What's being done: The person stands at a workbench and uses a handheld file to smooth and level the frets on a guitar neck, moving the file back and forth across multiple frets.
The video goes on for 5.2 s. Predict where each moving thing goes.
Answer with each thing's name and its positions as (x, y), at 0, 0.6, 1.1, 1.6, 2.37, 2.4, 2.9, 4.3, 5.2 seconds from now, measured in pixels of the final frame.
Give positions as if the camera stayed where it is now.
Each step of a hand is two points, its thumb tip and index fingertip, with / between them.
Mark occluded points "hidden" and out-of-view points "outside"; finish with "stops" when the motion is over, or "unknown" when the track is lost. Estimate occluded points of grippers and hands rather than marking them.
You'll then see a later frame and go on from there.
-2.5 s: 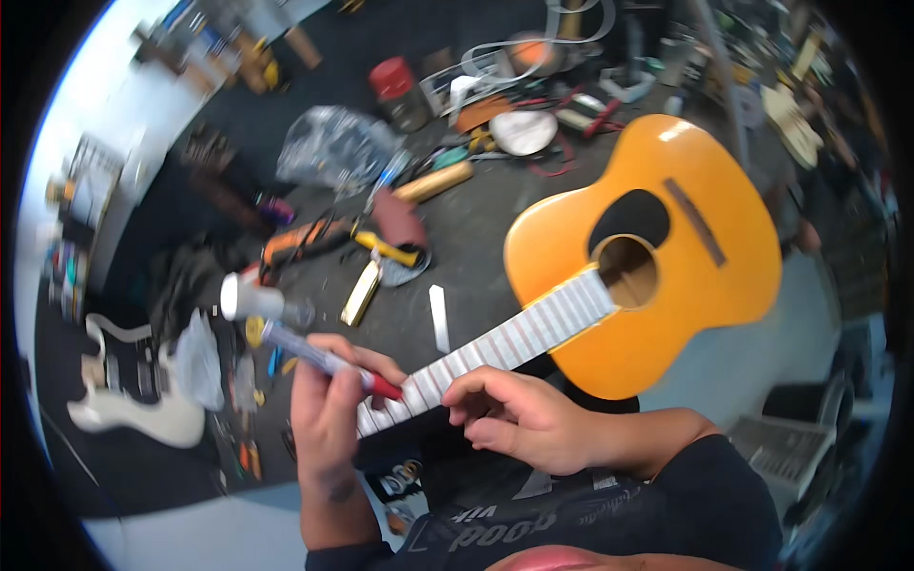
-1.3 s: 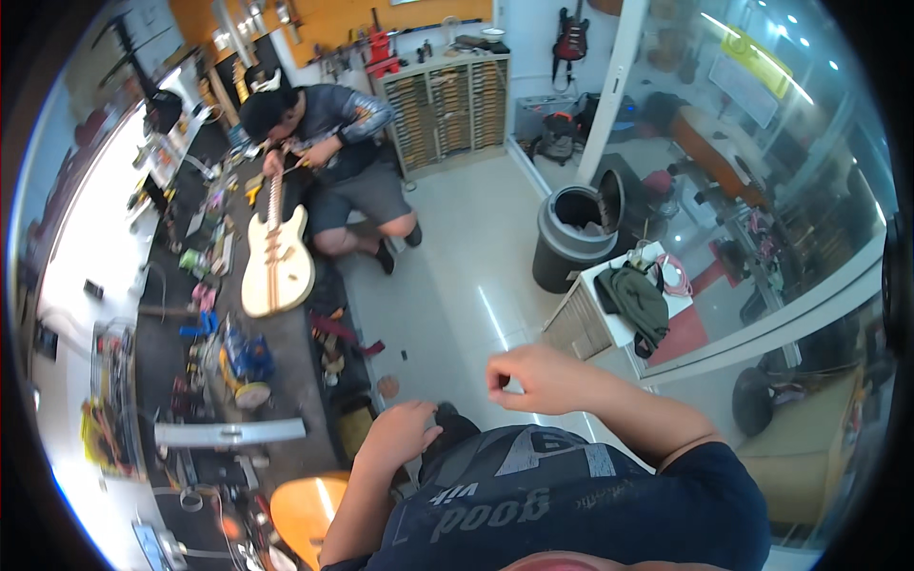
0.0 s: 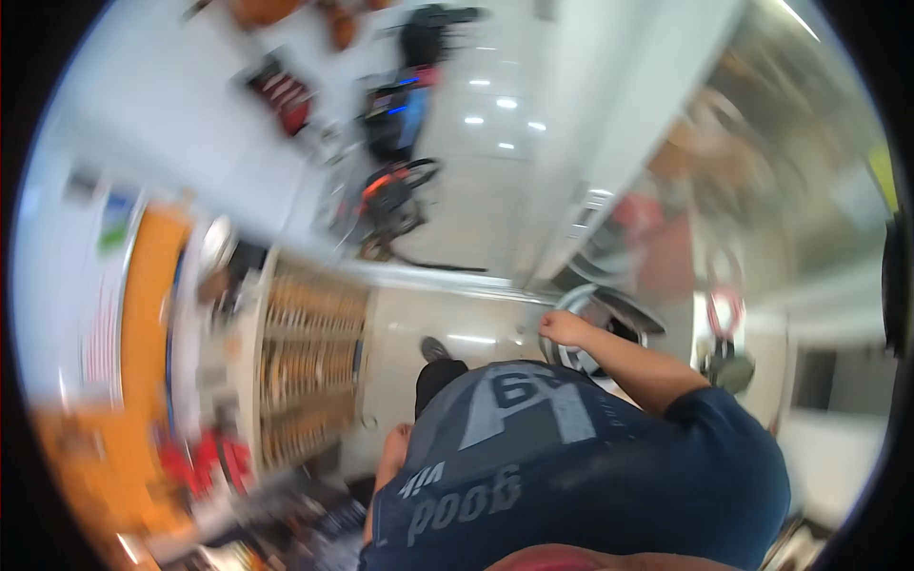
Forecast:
left hand: (415, 423)/(410, 423) (389, 243)/(386, 244) (402, 252)/(403, 251) (378, 231)/(377, 236) (380, 156)/(380, 160) (386, 159)/(386, 163) (406, 172)/(405, 176) (418, 198)/(417, 206) (417, 192)/(416, 200)
right hand: (537, 328)/(540, 329) (482, 383)/(461, 387) (510, 338)/(512, 349) (479, 162)/(484, 167) (410, 92)/(414, 92) stops

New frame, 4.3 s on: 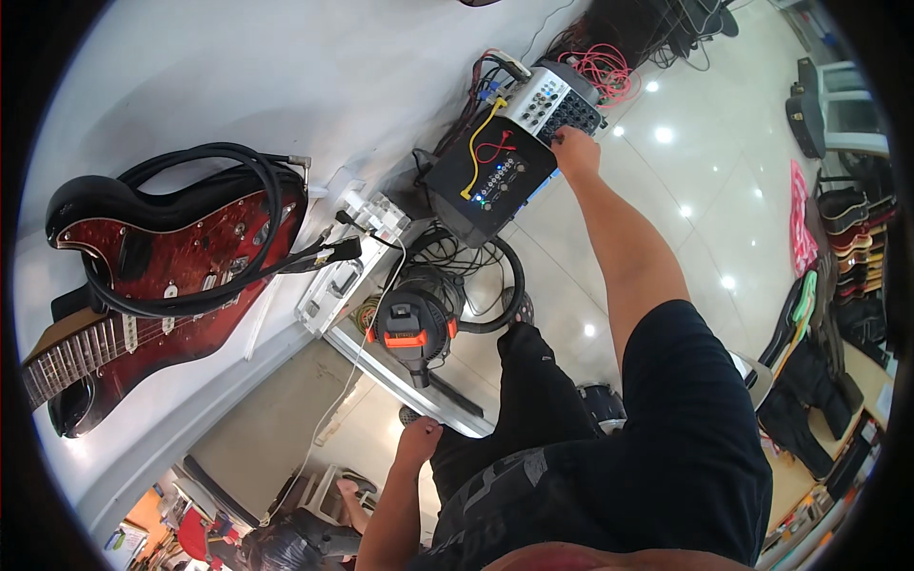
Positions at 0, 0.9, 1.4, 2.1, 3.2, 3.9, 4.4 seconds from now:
left hand: (440, 424)/(434, 421) (443, 418)/(437, 414) (447, 418)/(441, 414) (392, 422)/(386, 419) (408, 476)/(412, 472) (434, 529)/(442, 524) (435, 551)/(442, 546)
right hand: (553, 136)/(558, 131) (553, 138)/(556, 132) (545, 173)/(558, 165) (518, 274)/(529, 271) (406, 374)/(412, 367) (339, 486)/(338, 479) (346, 511)/(344, 504)

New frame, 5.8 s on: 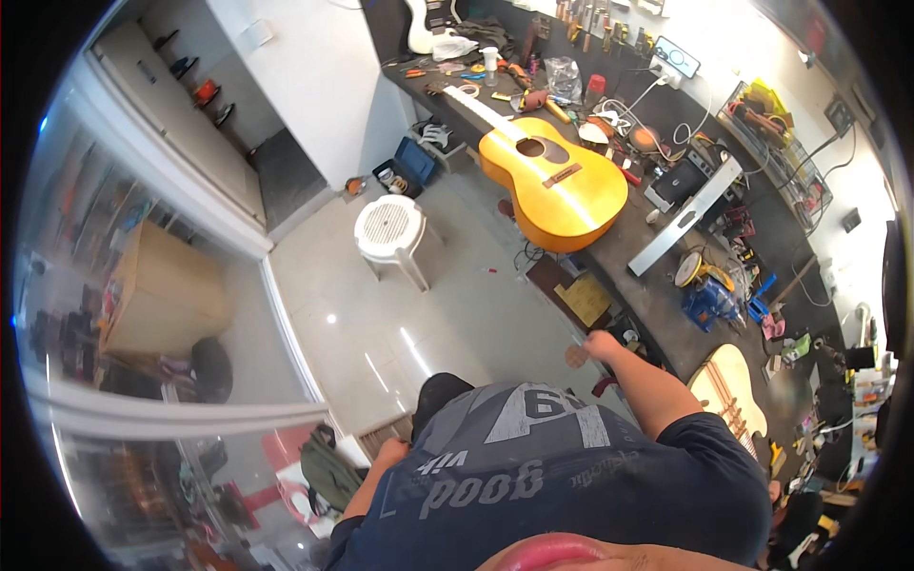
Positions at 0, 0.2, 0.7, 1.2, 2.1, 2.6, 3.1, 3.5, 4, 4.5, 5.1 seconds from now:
left hand: (421, 448)/(414, 443) (406, 401)/(400, 404) (372, 239)/(366, 244) (479, 304)/(483, 303) (421, 239)/(422, 236) (416, 221)/(415, 219) (428, 208)/(432, 206) (436, 200)/(440, 202) (443, 263)/(444, 262) (461, 273)/(463, 270) (472, 282)/(472, 279)
right hand: (582, 340)/(586, 341) (558, 306)/(559, 306) (546, 380)/(550, 386) (507, 427)/(501, 439) (505, 322)/(509, 330) (480, 363)/(482, 370) (445, 364)/(442, 371) (453, 305)/(451, 308) (388, 309)/(397, 322) (376, 296)/(388, 308) (395, 286)/(403, 295)

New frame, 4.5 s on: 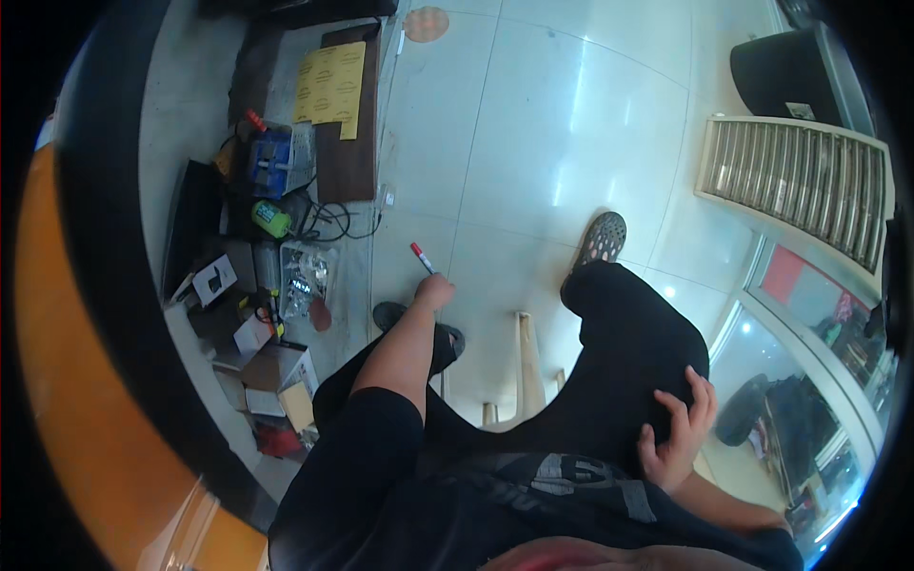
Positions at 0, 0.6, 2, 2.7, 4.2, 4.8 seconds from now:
red-capped marker pen: (424, 260) (440, 255) (238, 537) stops
left hand: (451, 283)/(444, 283) (449, 259)/(445, 261) (255, 546)/(242, 542) (271, 564)/(265, 561) (263, 558)/(262, 552) unknown
right hand: (651, 427)/(661, 396) (611, 415)/(619, 391) (484, 325)/(483, 301) (497, 324)/(497, 296) (398, 317)/(391, 294) (372, 368)/(357, 353)

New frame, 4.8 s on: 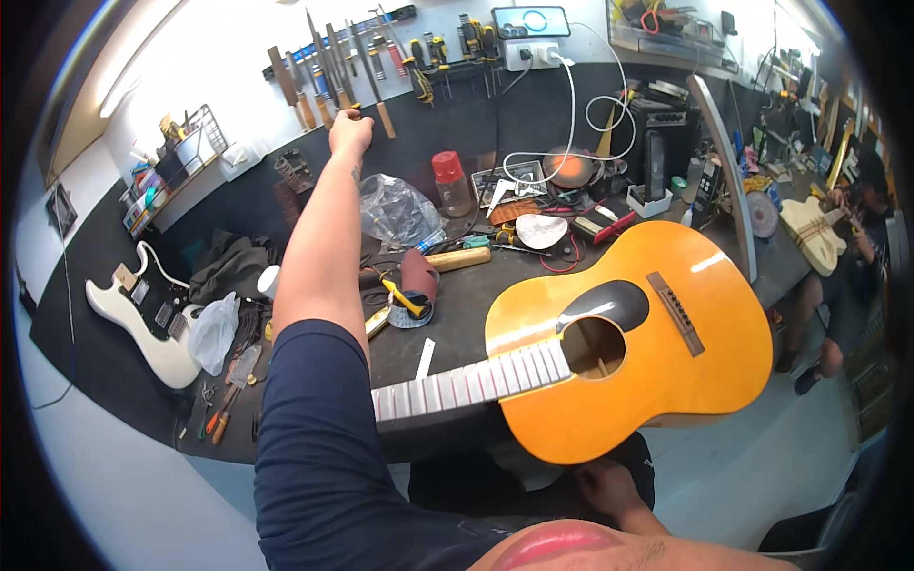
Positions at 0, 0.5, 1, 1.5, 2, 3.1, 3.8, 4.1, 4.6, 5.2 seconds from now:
metal file with wooden handle: (334, 76) (319, 96) (402, 476) (360, 503) (330, 519) (292, 476) (296, 426) (302, 431) (302, 417) (312, 451)
left hand: (368, 115)/(356, 110) (328, 126)/(323, 125) (407, 529)/(399, 488) (357, 548)/(347, 521) (383, 543)/(364, 512) (310, 490)/(300, 467) (301, 443)/(297, 423) (299, 447)/(295, 424) (299, 429)/(296, 404) (316, 477)/(307, 451)
right hand: (578, 477)/(578, 465) (529, 439)/(528, 424) (433, 484)/(419, 458) (543, 334)/(534, 355) (367, 461)/(374, 463) (323, 408)/(324, 389) (319, 420)/(336, 395) (324, 426)/(339, 402) (328, 416)/(337, 396) (333, 415)/(343, 395)

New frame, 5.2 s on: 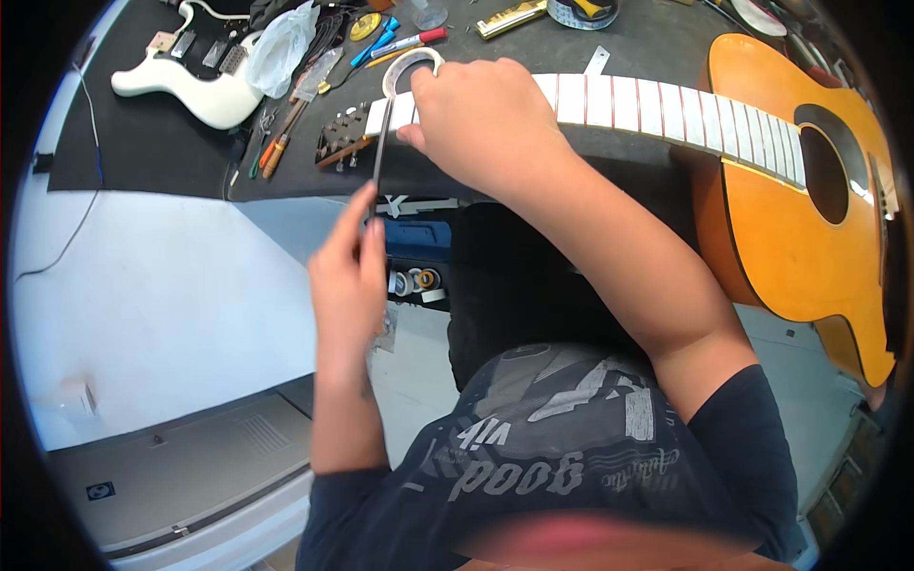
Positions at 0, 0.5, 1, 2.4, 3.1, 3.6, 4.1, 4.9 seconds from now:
metal file with wooden handle: (376, 178) (368, 208) (366, 195) (371, 159) (377, 143) (378, 160) (375, 181) (378, 118)
left hand: (375, 221)/(368, 181) (366, 243)/(359, 203) (366, 238)/(359, 201) (365, 193)/(365, 163) (371, 174)/(373, 145) (369, 199)/(369, 167) (367, 225)/(371, 188) (372, 136)/(375, 114)
right hand: (419, 128)/(441, 99) (399, 133)/(431, 103) (404, 139)/(426, 112) (405, 134)/(435, 104) (409, 122)/(439, 93) (411, 128)/(442, 97) (411, 127)/(444, 97) (407, 130)/(433, 102)

